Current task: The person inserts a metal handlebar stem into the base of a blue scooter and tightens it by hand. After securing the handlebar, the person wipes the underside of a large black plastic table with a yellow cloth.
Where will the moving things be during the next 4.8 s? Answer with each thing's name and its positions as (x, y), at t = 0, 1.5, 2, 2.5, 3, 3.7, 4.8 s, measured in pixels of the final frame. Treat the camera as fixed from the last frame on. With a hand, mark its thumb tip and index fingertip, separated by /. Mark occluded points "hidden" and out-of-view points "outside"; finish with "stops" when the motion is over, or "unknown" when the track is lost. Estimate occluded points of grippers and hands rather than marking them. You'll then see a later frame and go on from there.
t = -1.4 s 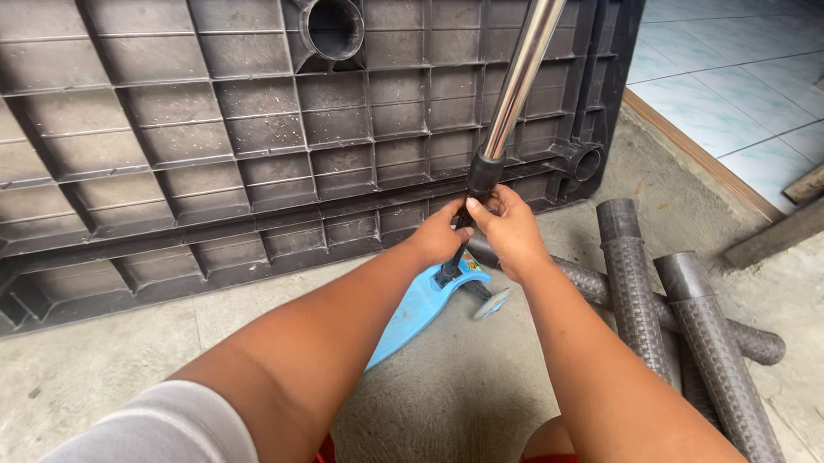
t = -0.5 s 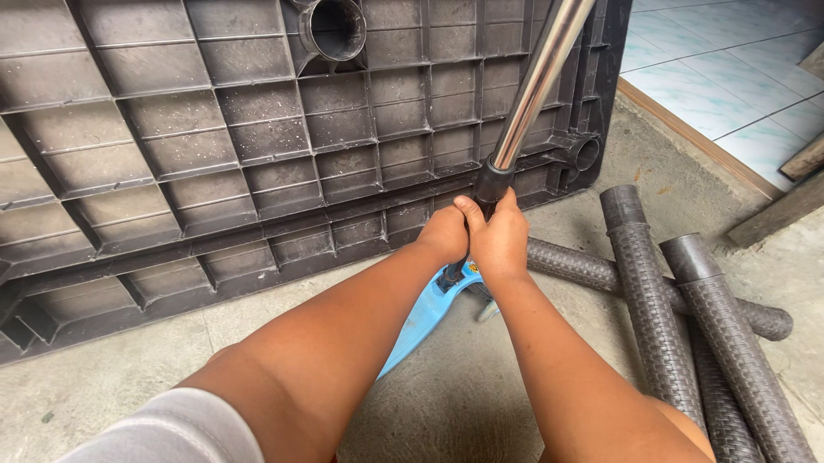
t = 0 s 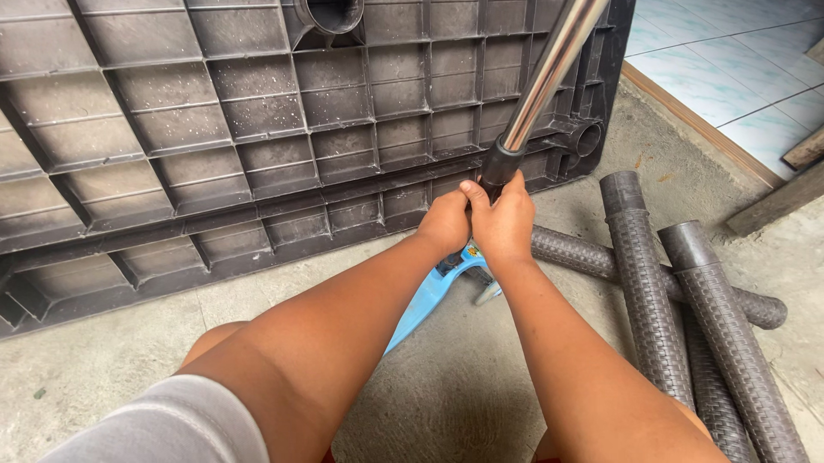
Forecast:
metal scooter handlebar stem with blue grips: (541, 87) (551, 62) (558, 64) (557, 51) (572, 59) (558, 53) (570, 38)
blue scooter base with wheels: (422, 302) (443, 288) (415, 306) (407, 309) (423, 302) (409, 306) (411, 311)
left hand: (476, 206)/(475, 204) (506, 61)/(535, 128) (533, 56)/(561, 106) (537, 58)/(524, 114) (537, 58)/(539, 126) (523, 44)/(535, 115) (538, 63)/(557, 67)
right hand: (464, 185)/(490, 185) (470, 187)/(496, 177) (464, 187)/(486, 181) (462, 189)/(489, 188) (475, 190)/(501, 179) (468, 187)/(488, 178) (521, 63)/(538, 55)

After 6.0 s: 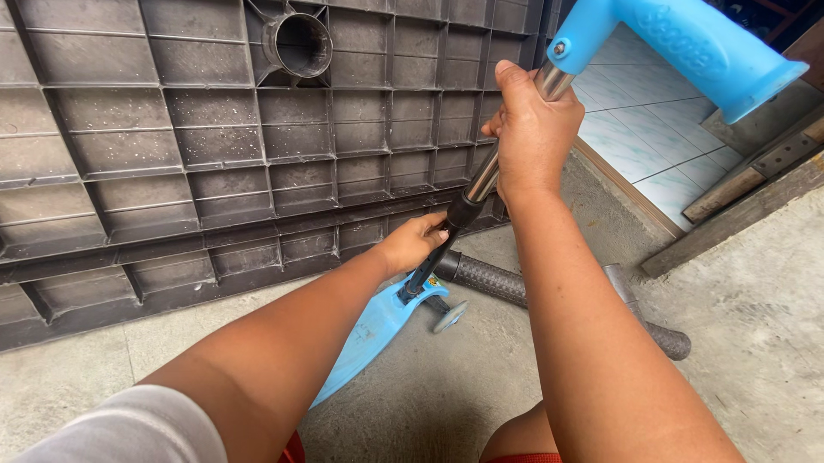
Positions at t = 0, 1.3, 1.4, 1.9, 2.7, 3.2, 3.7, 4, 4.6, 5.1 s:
metal scooter handlebar stem with blue grips: (530, 113) (532, 111) (531, 111) (534, 109) (543, 121) (550, 117) (545, 119) (546, 112) (548, 116) (534, 114)
left hand: (446, 235)/(455, 217) (450, 233)/(460, 215) (449, 233)/(459, 216) (449, 235)/(459, 216) (454, 257)/(456, 231) (459, 248)/(469, 230) (457, 252)/(466, 236) (466, 254)/(469, 239) (462, 250)/(468, 235) (461, 239)/(457, 223)
right hand: (504, 62)/(515, 87) (511, 61)/(513, 89) (509, 60)/(515, 89) (509, 60)/(514, 88) (520, 71)/(522, 97) (517, 72)/(521, 115) (496, 98)/(511, 125) (516, 84)/(513, 124) (508, 87)/(518, 122) (447, 209)/(487, 201)

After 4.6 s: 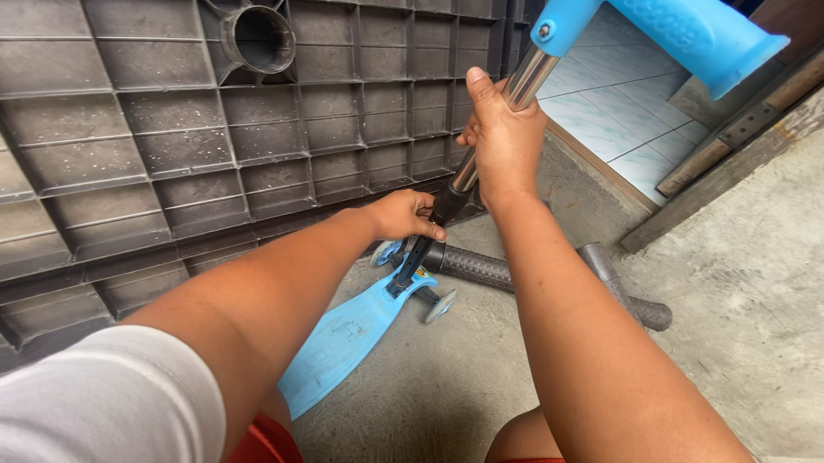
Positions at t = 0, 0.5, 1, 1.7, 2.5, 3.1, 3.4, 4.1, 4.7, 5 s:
metal scooter handlebar stem with blue grips: (515, 98) (503, 97) (497, 90) (493, 90) (501, 89) (504, 90) (510, 91) (518, 96) (523, 107) (522, 104)
blue scooter base with wheels: (353, 331) (358, 331) (358, 330) (354, 332) (349, 336) (343, 335) (346, 334) (343, 332) (337, 341) (338, 340)
left hand: (443, 239)/(448, 224) (442, 229)/(436, 213) (440, 229)/(437, 213) (440, 231)/(433, 215) (433, 234)/(440, 219) (430, 238)/(442, 220) (431, 240)/(442, 220) (438, 239)/(440, 216) (441, 239)/(441, 222) (443, 241)/(441, 224)
right hand: (473, 71)/(486, 106) (424, 199)/(463, 188) (427, 201)/(469, 178) (435, 185)/(459, 149) (457, 69)/(465, 99) (460, 74)/(472, 104) (465, 75)/(475, 106) (474, 77)/(485, 109) (505, 59)/(503, 106) (504, 58)/(496, 101)

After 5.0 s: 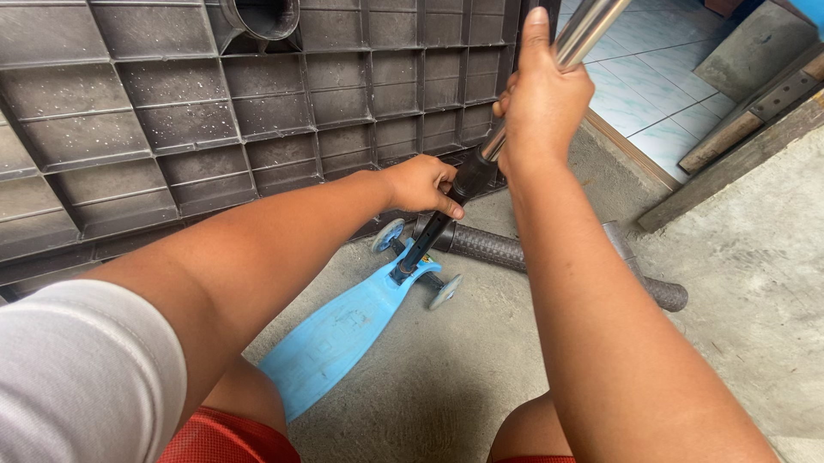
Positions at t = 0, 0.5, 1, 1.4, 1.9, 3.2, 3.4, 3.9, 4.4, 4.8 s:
metal scooter handlebar stem with blue grips: (554, 67) (551, 62) (540, 64) (540, 64) (528, 58) (534, 54) (541, 50) (539, 59) (546, 55) (559, 57)
right hand: (536, 12)/(525, 64) (506, 26)/(516, 73) (500, 40)/(510, 76) (497, 42)/(507, 76) (493, 36)/(490, 83) (499, 10)/(502, 58) (509, 10)/(512, 60) (498, 25)/(509, 59) (497, 30)/(516, 57) (513, 22)/(525, 60)

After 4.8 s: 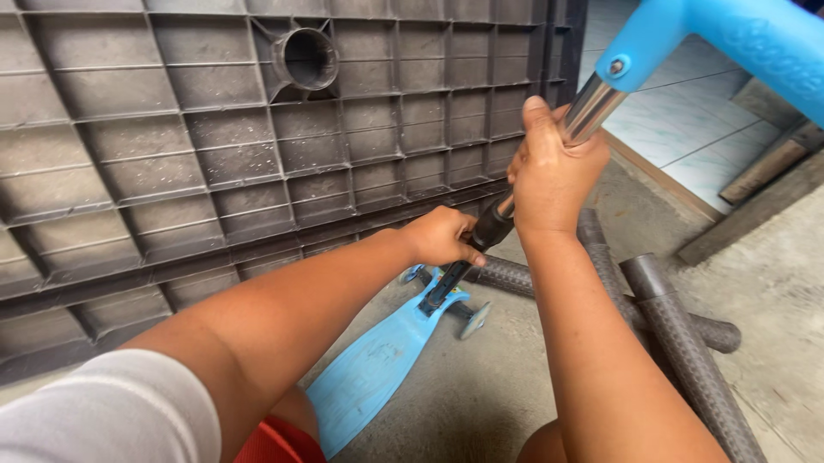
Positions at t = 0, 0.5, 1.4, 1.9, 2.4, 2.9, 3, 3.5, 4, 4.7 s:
metal scooter handlebar stem with blue grips: (575, 129) (558, 129) (537, 113) (536, 119) (507, 133) (508, 132) stops
left hand: (479, 267)/(477, 242) (453, 246)/(486, 212) (484, 243)/(495, 228) (448, 275)/(458, 228) (468, 261)/(456, 239) stops
right hand: (530, 102)/(543, 134) (513, 107)/(536, 130) (494, 153)/(500, 140) (477, 223)/(500, 187) (489, 249)/(502, 206) (474, 249)/(496, 204) (477, 252)/(495, 218) (474, 247)/(500, 209) (463, 255)/(491, 215) (442, 210)/(476, 184)

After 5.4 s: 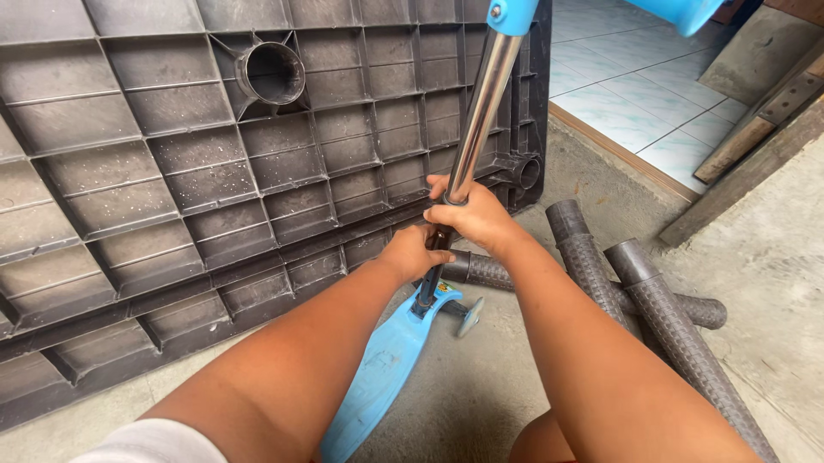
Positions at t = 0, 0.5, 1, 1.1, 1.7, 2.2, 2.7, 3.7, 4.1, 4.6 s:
metal scooter handlebar stem with blue grips: (483, 113) (469, 106) (470, 101) (466, 104) (471, 94) (462, 96) (453, 101) (431, 87) (415, 87) (419, 87)
blue scooter base with wheels: (389, 360) (393, 356) (400, 354) (399, 359) (399, 351) (391, 358) (384, 359) (383, 364) (373, 372) (377, 368)
left hand: (452, 260)/(439, 238) (450, 255)/(437, 238) (443, 250)/(436, 239) (442, 251)/(434, 241) (440, 248)/(434, 236) (449, 253)/(433, 235) (441, 249)/(433, 232) (438, 234)/(431, 228) (433, 241)/(425, 229) (428, 247)/(420, 228)
right hand: (430, 212)/(433, 198) (416, 196)/(431, 188) (425, 185)/(441, 194) (422, 186)/(441, 195) (426, 175)/(440, 187) (414, 193)/(420, 195) (406, 186)/(426, 191) (391, 190)/(413, 189) (371, 127)/(397, 149) (381, 147)/(394, 157)

